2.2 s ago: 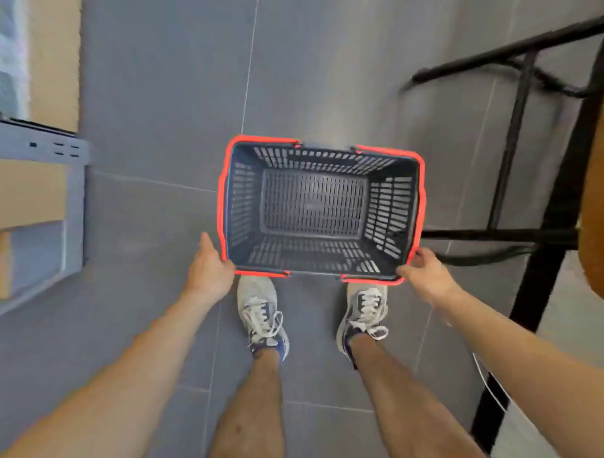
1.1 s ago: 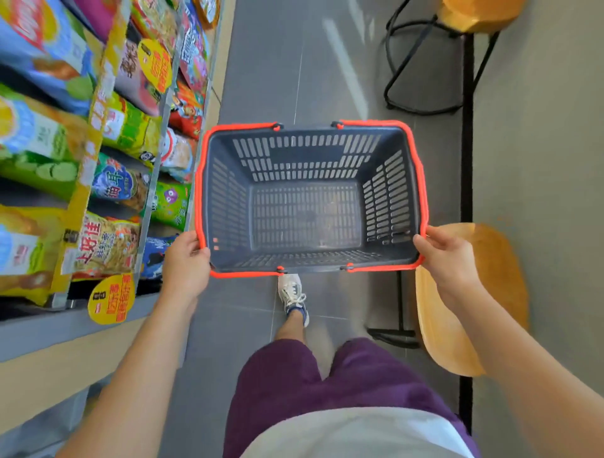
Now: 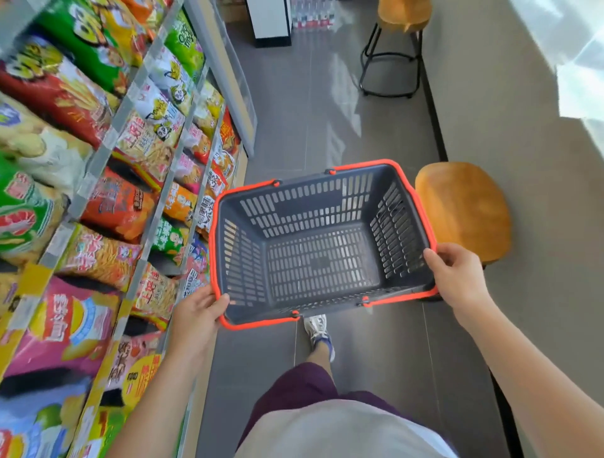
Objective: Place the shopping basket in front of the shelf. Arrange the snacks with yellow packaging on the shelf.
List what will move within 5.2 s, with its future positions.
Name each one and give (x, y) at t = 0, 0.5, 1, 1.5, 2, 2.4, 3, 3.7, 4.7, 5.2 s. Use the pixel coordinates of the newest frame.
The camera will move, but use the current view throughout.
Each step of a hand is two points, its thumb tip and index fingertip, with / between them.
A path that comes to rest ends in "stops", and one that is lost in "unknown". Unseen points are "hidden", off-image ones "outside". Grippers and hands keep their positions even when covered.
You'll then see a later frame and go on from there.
black shopping basket with red handles: (319, 247) (313, 107) (307, 42) (275, 17) (260, 39) (257, 93) (264, 157) (256, 143) (256, 143) hidden
left hand: (226, 297)/(230, 285) (236, 144)/(240, 139) (253, 84)/(259, 77) (245, 62)/(247, 53) (269, 80)/(264, 73) (276, 129)/(270, 123) (272, 185)/(272, 187) (264, 170)/(263, 170) outside outside
right hand: (425, 248)/(422, 252) (396, 107)/(392, 108) (367, 29)/(367, 32) outside (284, 12)/(275, 9) (269, 65)/(264, 67) (277, 129)/(276, 133) (265, 120)/(260, 123) outside outside

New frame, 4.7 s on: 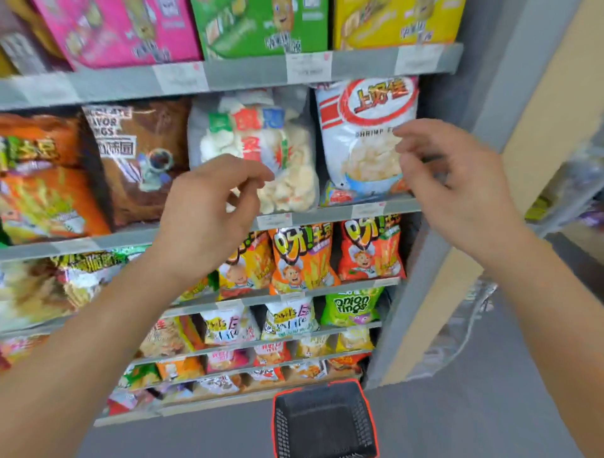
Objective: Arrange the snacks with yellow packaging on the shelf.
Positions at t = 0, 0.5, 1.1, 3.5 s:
left hand: (248, 185)/(268, 176) outside outside outside
right hand: (406, 157)/(392, 132) outside outside (481, 14)/(467, 7)

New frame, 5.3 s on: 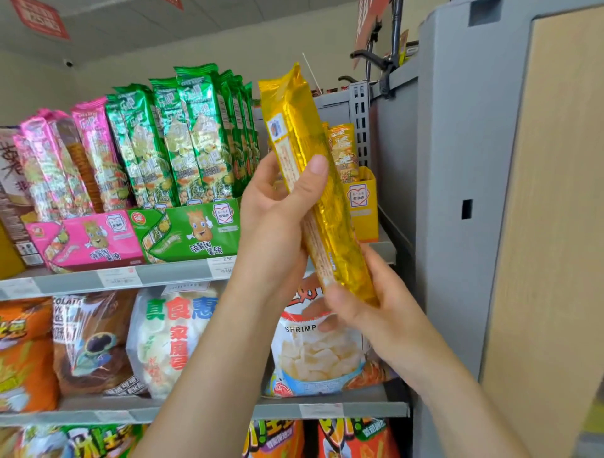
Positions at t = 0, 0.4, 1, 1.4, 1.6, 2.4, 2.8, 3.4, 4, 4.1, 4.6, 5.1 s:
long yellow snack pack: (319, 189) (293, 213) (290, 210) (308, 206) (313, 181) (317, 53) (276, 44) (263, 96) (276, 31) (309, 44) (354, 119) (351, 116)
long yellow snack pack: (343, 156) (343, 156) (343, 156) (343, 156) (343, 156) (338, 140) (335, 132) (336, 126) (357, 136) (361, 210) (348, 227) (357, 234)
left hand: (323, 163)/(318, 151) (294, 134)/(283, 147) (238, 117)/(268, 117) (260, 98)/(270, 112) (286, 68)/(307, 95) (309, 3)/(326, 42) (286, 41)/(280, 40) (270, 104)/(264, 83) (293, 42)/outside (327, 69)/(294, 33) (360, 139)/(335, 124) (346, 128)/(335, 116)
right hand: (320, 289)/(316, 245) (316, 278)/(318, 258) (309, 320)/(307, 281) (314, 296)/(339, 211) (314, 257)/(341, 180) (325, 153)/(356, 95) (340, 133)/(340, 104) (331, 132)/(335, 125) (319, 85)/(349, 43) (324, 156)/(342, 138) (320, 204)/(334, 175) (330, 205)/(352, 164)

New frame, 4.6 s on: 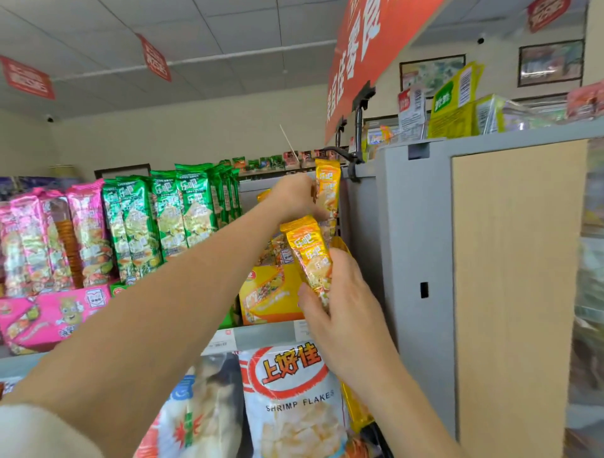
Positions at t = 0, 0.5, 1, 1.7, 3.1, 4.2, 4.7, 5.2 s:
long yellow snack pack: (326, 302) (332, 309) (337, 305) (244, 347) (194, 327) (114, 376) (170, 380) (245, 391)
left hand: (333, 216)/(311, 202) (320, 206)/(311, 196) (294, 179)/(304, 181) (202, 224)/(233, 231) (207, 381)/(219, 350) (132, 432)/(146, 409) outside/(165, 398) outside
right hand: (301, 282)/(312, 256) (309, 283)/(327, 246) (315, 293)/(334, 254) (253, 392)/(234, 394) (201, 414)/(225, 373) outside/(187, 454) outside/(164, 411) (214, 397)/(221, 368)

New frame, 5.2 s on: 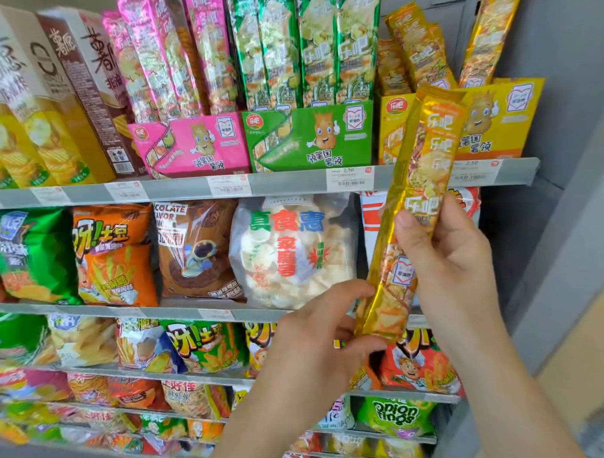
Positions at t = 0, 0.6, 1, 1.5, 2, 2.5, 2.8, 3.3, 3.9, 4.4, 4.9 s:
long yellow snack pack: (413, 215) (464, 173) (518, 47) outside outside (479, 21) (490, 42) (469, 35) (482, 33) stops
long yellow snack pack: (422, 49) (422, 49) (422, 49) (422, 49) (422, 49) (422, 49) (422, 49) (422, 49) (435, 12) outside outside
left hand: (396, 346)/(386, 292) (394, 280)/(415, 281) outside outside outside (489, 51)/(474, 47) (521, 36)/(483, 16) outside/(470, 13) (451, 41)/(427, 34) (475, 14)/outside (554, 9)/(501, 0)
right hand: (399, 211)/(392, 190) (456, 162)/(465, 119) (549, 42)/outside (480, 114)/(511, 68) (497, 58)/(514, 35) (471, 110)/(494, 89) (476, 90)/(499, 85) (489, 102)/(498, 89) (492, 116)/(512, 70) (517, 119)/(553, 58) (549, 100)/(559, 22)

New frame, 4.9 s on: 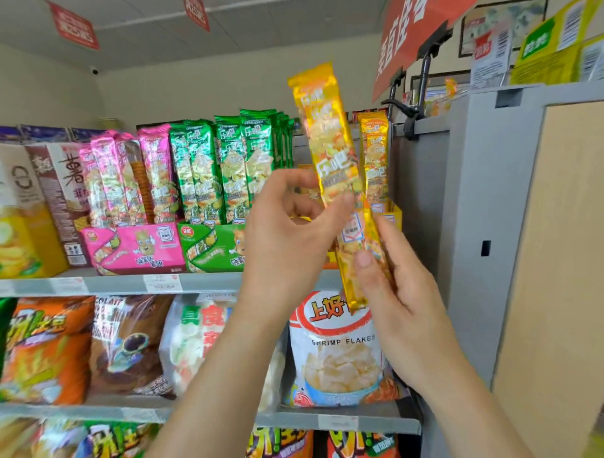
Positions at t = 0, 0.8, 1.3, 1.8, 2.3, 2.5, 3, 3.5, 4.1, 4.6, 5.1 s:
long yellow snack pack: (340, 187) (198, 371) (107, 406) (85, 410) (27, 401) (8, 406) (9, 400) (76, 378) (100, 374) (122, 337) (256, 196)
left hand: (356, 190)/(323, 182) (191, 245)/(207, 261) (136, 318)/(148, 330) (134, 351)/(133, 344) (103, 366)/(106, 376) (61, 359)/(72, 368) (127, 407)/(126, 401) outside/(102, 398) outside/(139, 412) (174, 298)/(176, 291) (318, 172)/(288, 130)
right hand: (358, 250)/(353, 201) (265, 430)/(279, 356) (193, 425)/(198, 404) (148, 423)/(160, 402) (120, 439)/(114, 413) outside/(112, 428) (111, 446)/(97, 415) (97, 414)/(100, 387) (128, 405)/(139, 382) (183, 394)/(203, 321) (298, 275)/(336, 219)

